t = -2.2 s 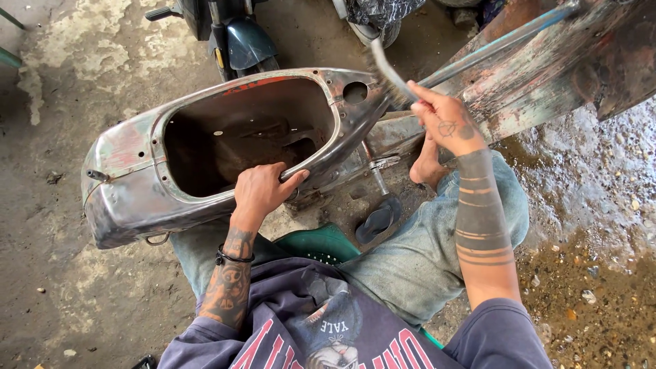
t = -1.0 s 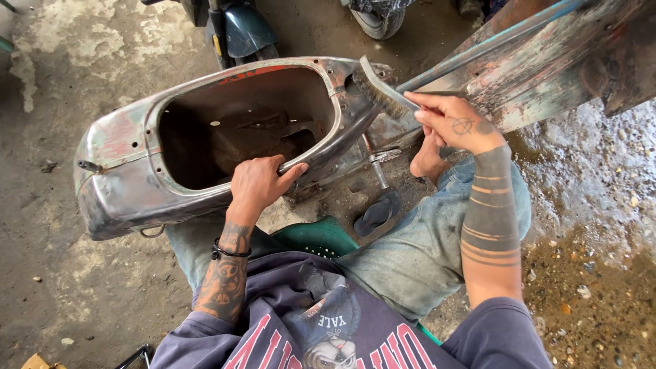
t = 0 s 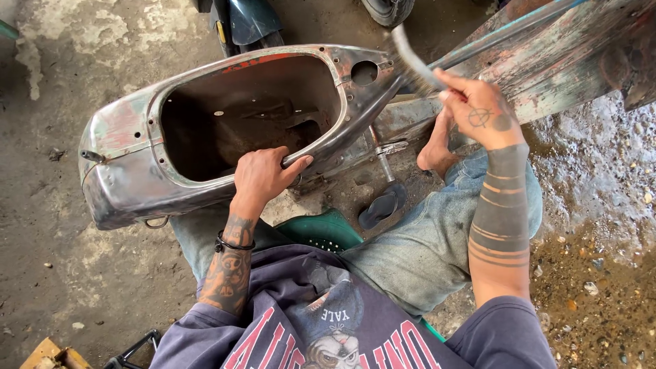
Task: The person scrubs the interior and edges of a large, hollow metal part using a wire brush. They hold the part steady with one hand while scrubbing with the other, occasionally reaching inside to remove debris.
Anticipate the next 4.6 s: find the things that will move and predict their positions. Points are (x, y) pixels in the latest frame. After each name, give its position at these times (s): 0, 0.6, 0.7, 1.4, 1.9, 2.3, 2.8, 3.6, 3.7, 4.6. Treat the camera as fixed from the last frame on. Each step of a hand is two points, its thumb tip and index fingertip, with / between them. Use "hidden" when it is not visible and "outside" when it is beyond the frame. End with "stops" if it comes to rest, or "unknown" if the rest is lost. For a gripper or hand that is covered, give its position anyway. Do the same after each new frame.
wire brush with red handle: (422, 70) (416, 74) (414, 78) (403, 88) (414, 84) (405, 92) (398, 98) (404, 86) (415, 80) (412, 60)
right hand: (441, 103)/(431, 78) (438, 104)/(430, 78) (438, 105)/(429, 79) (434, 106)/(426, 84) (438, 108)/(429, 86) (438, 111)/(428, 88) (435, 118)/(423, 95) (430, 110)/(426, 84) (430, 108)/(426, 82) (428, 94)/(433, 61)

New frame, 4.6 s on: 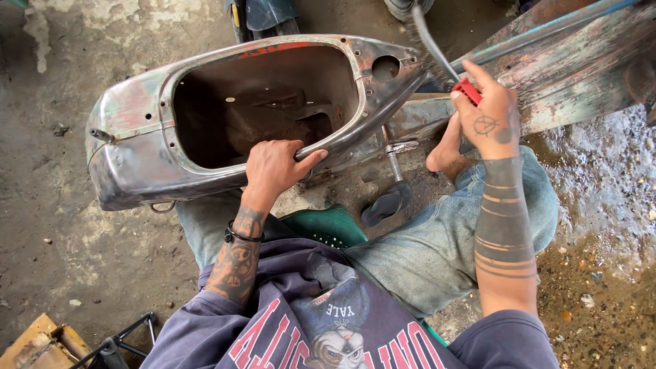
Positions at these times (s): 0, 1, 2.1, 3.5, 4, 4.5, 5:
wire brush with red handle: (441, 57) (428, 56) (429, 57) (460, 62) (466, 77) (446, 54) (435, 55)
left hand: (324, 153)/(295, 159) (325, 154)/(294, 160) (325, 154)/(294, 161) (305, 87)/(296, 77) (314, 57)/(305, 27) stops
right hand: (453, 95)/(462, 61) (434, 90)/(434, 68) (434, 89)/(434, 70) (474, 89)/(473, 60) (463, 124)/(484, 86) (440, 101)/(463, 59) (432, 104)/(454, 61)

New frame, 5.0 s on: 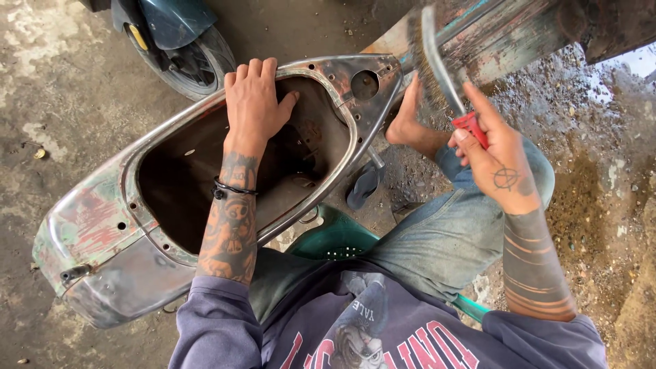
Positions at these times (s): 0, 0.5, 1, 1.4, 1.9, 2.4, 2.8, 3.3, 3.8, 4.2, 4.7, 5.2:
wire brush with red handle: (445, 82) (423, 109) (410, 90) (427, 99) (461, 7) (414, 136) (411, 124) (408, 110) (404, 95) (397, 92) (435, 68) (467, 22)
hollow bare-metal scooter body: (322, 124) (321, 133) (324, 123) (329, 129) (319, 131) (319, 132) (319, 128) (323, 129) (316, 125) (309, 132) (310, 133) (315, 133)
left hand: (294, 96)/(272, 66) (253, 105)/(226, 104) (257, 103)/(231, 98) (259, 104)/(231, 101) (252, 105)/(230, 98) (249, 102)/(230, 92) (248, 99)/(229, 91) (248, 100)/(227, 90) (245, 96)/(228, 88) (244, 96)/(227, 84) stops
right hand: (458, 134)/(467, 85) (458, 155)/(445, 117) (441, 134)/(430, 101) (459, 144)/(454, 108) (461, 53)/(454, 41) (401, 120)/(387, 107) (381, 149)/(372, 140) (378, 149)/(379, 151) (418, 111)/(414, 99) (406, 110)/(403, 91) (456, 96)/(455, 70) (482, 57)/(485, 35)

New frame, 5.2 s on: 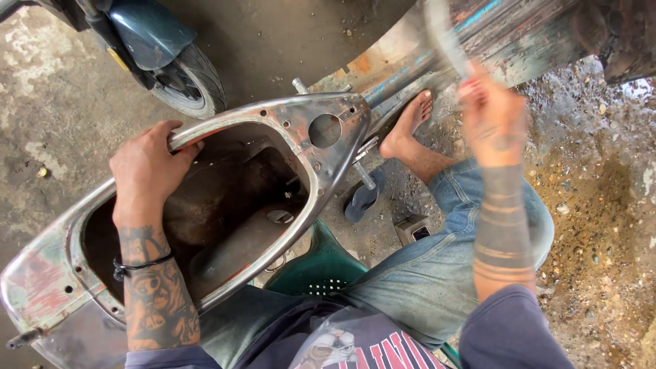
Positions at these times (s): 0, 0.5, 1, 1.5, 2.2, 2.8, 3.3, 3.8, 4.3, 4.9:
wire brush with red handle: (451, 47) (437, 69) (500, 3) (508, 11) (499, 21) (492, 28) (487, 2) (487, 20) outside outside
hollow bare-metal scooter body: (283, 173) (284, 172) (287, 171) (286, 171) (288, 172) (294, 169) (297, 165) (305, 169) (297, 164) (292, 168)
left hand: (199, 145)/(179, 126) (198, 146)/(178, 124) (197, 146)/(177, 125) (202, 143)/(181, 120) (205, 144)/(183, 123) (215, 144)/(195, 123) (220, 143)/(201, 124) (226, 148)/(207, 130) (219, 143)/(200, 123) (211, 145)/(192, 124)
right hand: (469, 88)/(472, 63) (463, 105)/(462, 77) (547, 41)/(546, 13) (540, 48)/(534, 30) (565, 43)/(560, 33) (511, 81)/(512, 52) (532, 58)/(519, 29) (497, 74)/(498, 64) (546, 54)/(557, 26) (546, 35)/(546, 21)

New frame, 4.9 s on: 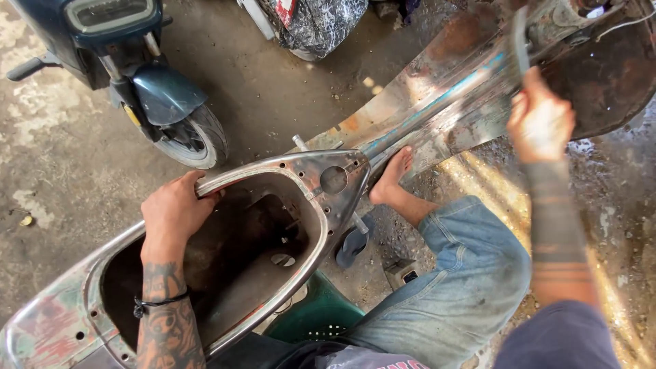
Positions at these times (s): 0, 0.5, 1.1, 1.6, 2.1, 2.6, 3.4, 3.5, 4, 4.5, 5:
wire brush with red handle: (521, 49) (422, 115) (442, 130) (494, 44) (418, 141) (529, 31) (532, 33) (525, 40) (443, 86) (396, 134) (538, 50)
left hand: (221, 194)/(203, 174) (220, 191)/(201, 173) (217, 193)/(198, 175) (217, 189)/(199, 169) (217, 190)/(197, 170) (216, 189)/(196, 166) (213, 189)/(194, 168) (213, 190)/(194, 168) (213, 188)/(194, 170) (211, 190)/(190, 170) (210, 193)/(188, 173)
right hand: (511, 101)/(510, 90) (449, 160)/(444, 136) (456, 172)/(457, 148) (495, 89)/(502, 65) (439, 178)/(439, 153) (523, 77)/(532, 54) (530, 78)/(538, 54) (516, 93)/(522, 69) (457, 130)/(457, 128) (415, 169)/(412, 150) (541, 84)/(546, 56)

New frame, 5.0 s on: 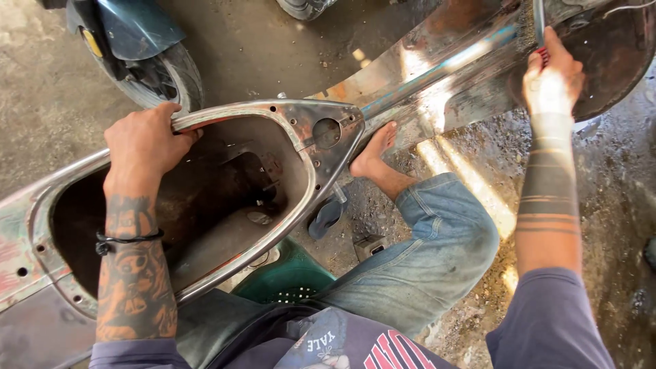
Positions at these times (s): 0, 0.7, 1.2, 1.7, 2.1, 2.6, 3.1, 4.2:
wire brush with red handle: (537, 25) (361, 169) (417, 113) (393, 91) (395, 93) (385, 115) (386, 122) (373, 146)
right hand: (535, 60)/(544, 32) (380, 188)/(375, 179) (423, 126)/(425, 115) (409, 119)/(409, 102) (409, 121)/(409, 103) (405, 129)/(402, 111) (404, 140)/(395, 122) (369, 166)/(377, 145)

